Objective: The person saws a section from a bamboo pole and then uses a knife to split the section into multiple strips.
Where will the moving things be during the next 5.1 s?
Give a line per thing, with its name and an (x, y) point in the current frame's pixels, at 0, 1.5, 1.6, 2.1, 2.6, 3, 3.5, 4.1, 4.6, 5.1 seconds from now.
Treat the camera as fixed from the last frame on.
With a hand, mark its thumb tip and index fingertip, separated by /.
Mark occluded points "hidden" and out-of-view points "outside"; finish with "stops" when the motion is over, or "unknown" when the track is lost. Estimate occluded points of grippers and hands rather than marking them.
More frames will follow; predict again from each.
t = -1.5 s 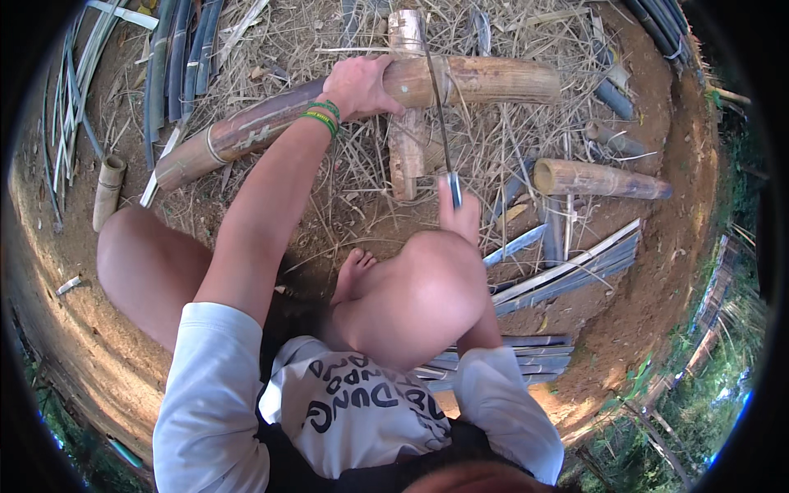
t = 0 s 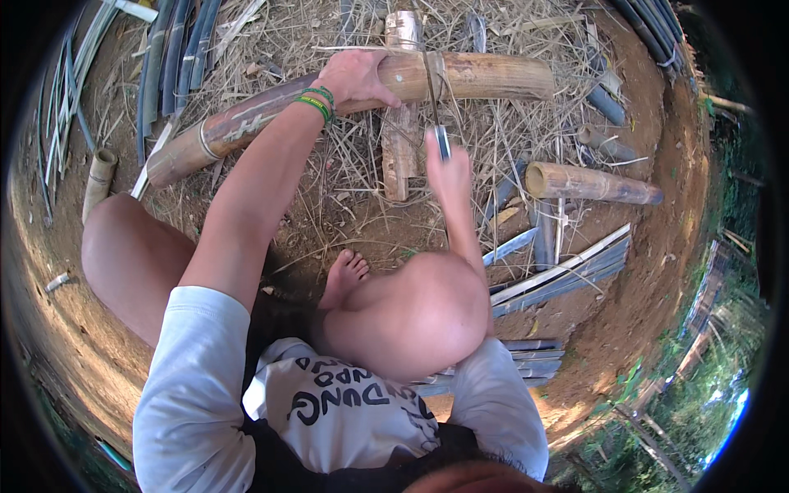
thick brown bamboo pole: (345, 89) (342, 109) (346, 109) (343, 104) (344, 101) (343, 97) (357, 95) (364, 97) (367, 89) (363, 101)
hand saw with black and white handle: (435, 108) (438, 132) (450, 181) (447, 177) (436, 124) (438, 148) (434, 111) (431, 126) (486, 147) (487, 141)
left hand: (397, 106)/(383, 61) (393, 124)/(385, 79) (396, 123)/(386, 79) (398, 125)/(384, 79) (397, 123)/(382, 79) (398, 121)/(387, 72) (398, 117)/(381, 71) (388, 126)/(382, 71) (373, 122)/(373, 58) (369, 127)/(373, 71)
right hand: (431, 138)/(434, 161) (436, 168)/(439, 192) (446, 220)/(444, 236) (443, 213)/(444, 228) (435, 153)/(437, 176) (433, 172)/(439, 189) (428, 139)/(431, 159) (423, 142)/(425, 160) (460, 200)/(452, 214) (464, 190)/(453, 203)

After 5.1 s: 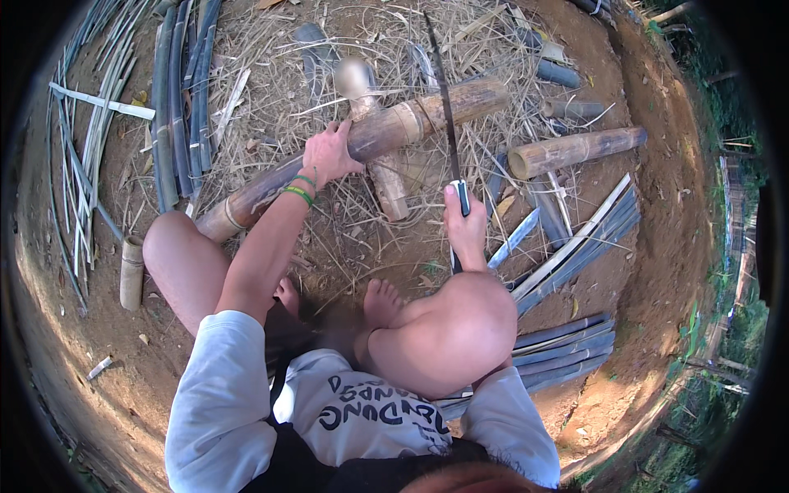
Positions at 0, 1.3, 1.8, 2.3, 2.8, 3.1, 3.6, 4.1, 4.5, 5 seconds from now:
hand saw with black and white handle: (451, 142) (422, 166) (436, 190) (427, 168) (417, 138) (439, 186) (425, 164) (418, 153) (432, 182) (429, 156)
right hand: (447, 189)/(445, 205) (429, 197)/(437, 221) (438, 221)/(446, 238) (431, 189)/(440, 210) (419, 163)/(433, 184) (439, 209)/(447, 227) (425, 183)/(436, 204) (423, 181)/(433, 200) (422, 188)/(430, 199) (434, 189)/(441, 217)

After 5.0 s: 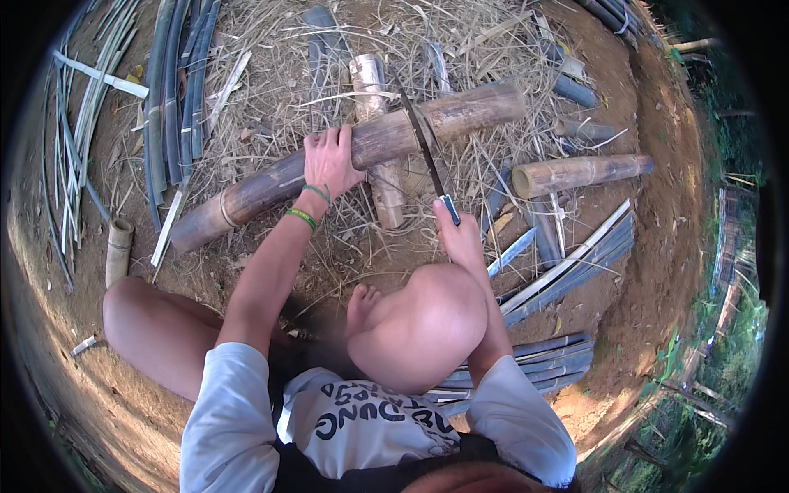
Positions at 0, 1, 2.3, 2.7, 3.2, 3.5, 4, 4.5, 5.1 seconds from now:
thick brown bamboo pole: (348, 149) (339, 152) (350, 160) (352, 141) (345, 164) (351, 180) (345, 131) (345, 143) (340, 145)
hand saw with black and white handle: (432, 166) (431, 182) (429, 183) (450, 204) (442, 189) (449, 216) (504, 178) (434, 167) (438, 177)
left hand: (360, 171)/(346, 126) (356, 170)/(338, 126) (365, 185)/(350, 136) (365, 170)/(346, 113) (351, 183)/(341, 139) (360, 205)/(349, 153) (342, 160)/(327, 106) (346, 168)/(339, 121) (349, 168)/(337, 121)
right hand: (433, 203)/(436, 231) (430, 202)/(438, 222) (430, 213)/(440, 236) (439, 207)/(442, 220) (443, 221)/(452, 246) (460, 271)/(455, 283) (481, 238)/(469, 246) (438, 201)/(441, 219) (441, 211)/(446, 228)

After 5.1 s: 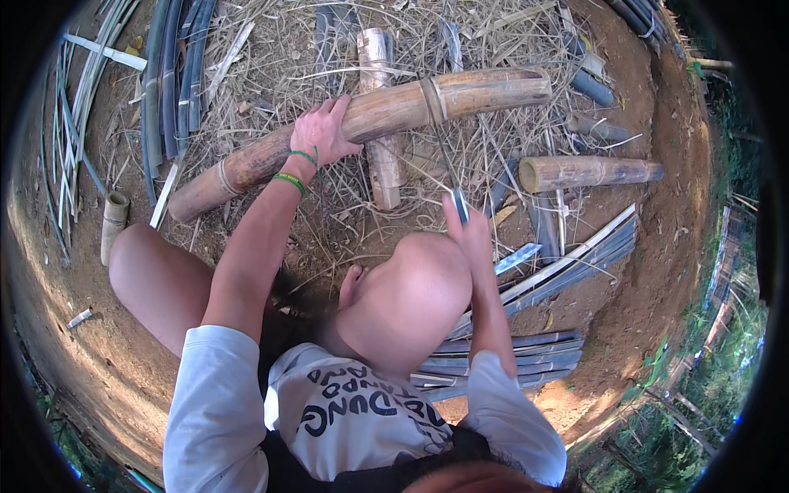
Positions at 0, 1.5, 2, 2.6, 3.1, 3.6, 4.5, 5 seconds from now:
thick brown bamboo pole: (348, 122) (349, 118) (366, 113) (351, 125) (355, 130) (299, 153) (325, 134) (339, 154)
hand saw with black and white handle: (448, 166) (433, 139) (466, 176) (449, 199) (500, 206) (473, 174) (514, 260) (514, 260)
left hand: (355, 146)/(347, 97) (356, 146)/(344, 96) (365, 147)/(344, 97) (349, 154)/(339, 103) (352, 153)/(346, 107) (350, 153)/(339, 101) (342, 156)/(334, 101) (353, 172)/(340, 125)
right hand: (447, 202)/(449, 218) (426, 161)/(431, 180) (457, 192)/(467, 214) (443, 229)/(446, 246) (477, 255)/(472, 266) (457, 214)/(456, 230) (488, 180)/(513, 190) (486, 144)/(496, 163)

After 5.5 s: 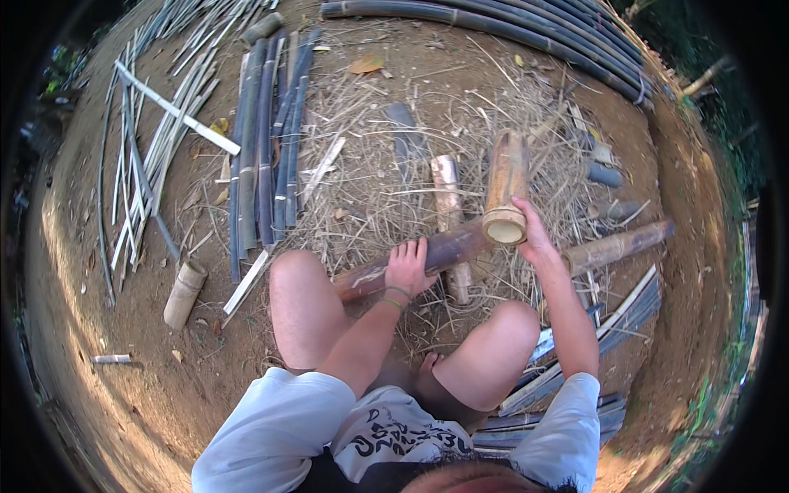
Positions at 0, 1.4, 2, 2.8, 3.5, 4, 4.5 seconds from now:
thick brown bamboo pole: (413, 259) (408, 243) (421, 104) (323, 130) (350, 145) (402, 189) (421, 184)
machete with wooden handle: (553, 341) (553, 341) (553, 341) (535, 348) (539, 354) (566, 371) (669, 209)
short tan bamboo piece: (507, 191) (541, 63) stops
left hand: (433, 275)/(421, 237) (425, 266)/(412, 225) (445, 71)/(408, 20) (260, 53)/(211, 48) (255, 56)/(221, 35) (383, 179)/(308, 57) (463, 231)/(420, 119)
right hand: (512, 197)/(497, 203) (469, 322)/(482, 318) (476, 371)/(490, 373) (484, 358)/(505, 363) (504, 370)/(508, 376) (552, 370)/(558, 375) (643, 279)/(636, 273)

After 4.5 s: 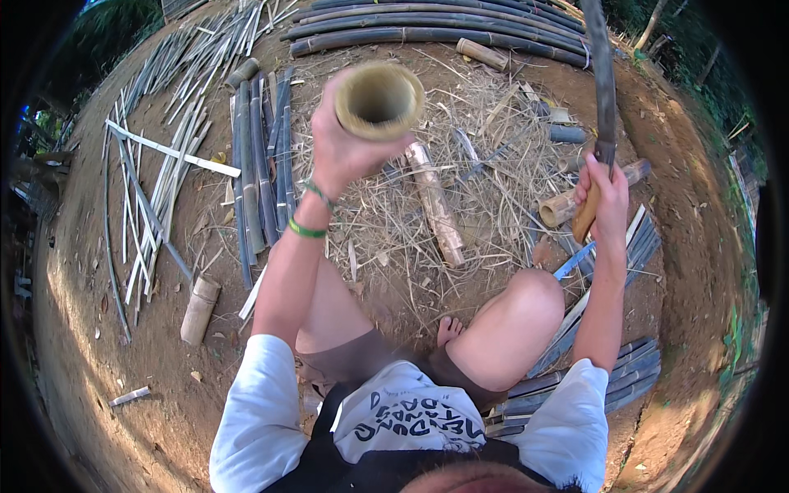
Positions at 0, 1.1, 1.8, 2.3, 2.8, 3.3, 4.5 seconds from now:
thick brown bamboo pole: (376, 108) (418, 99) (389, 68) (376, 61) (389, 49) (370, 44) (354, 45)
machete with wooden handle: (604, 111) (437, 97) (405, 84) (384, 51) (398, 37) (372, 29) (354, 20)
left hand: (414, 136)/(367, 70) (448, 133)/(389, 65) (396, 99)/(348, 45) (341, 45)/(346, 47) (376, 34)/(372, 43) (354, 27)/(353, 40) (315, 30)/(345, 40)
right hand: (589, 154)/(585, 157) (466, 223)/(463, 230) (439, 183)/(447, 197) (414, 149)/(428, 171) (412, 116)/(429, 147) (386, 112)/(405, 142) (362, 84)/(384, 110)

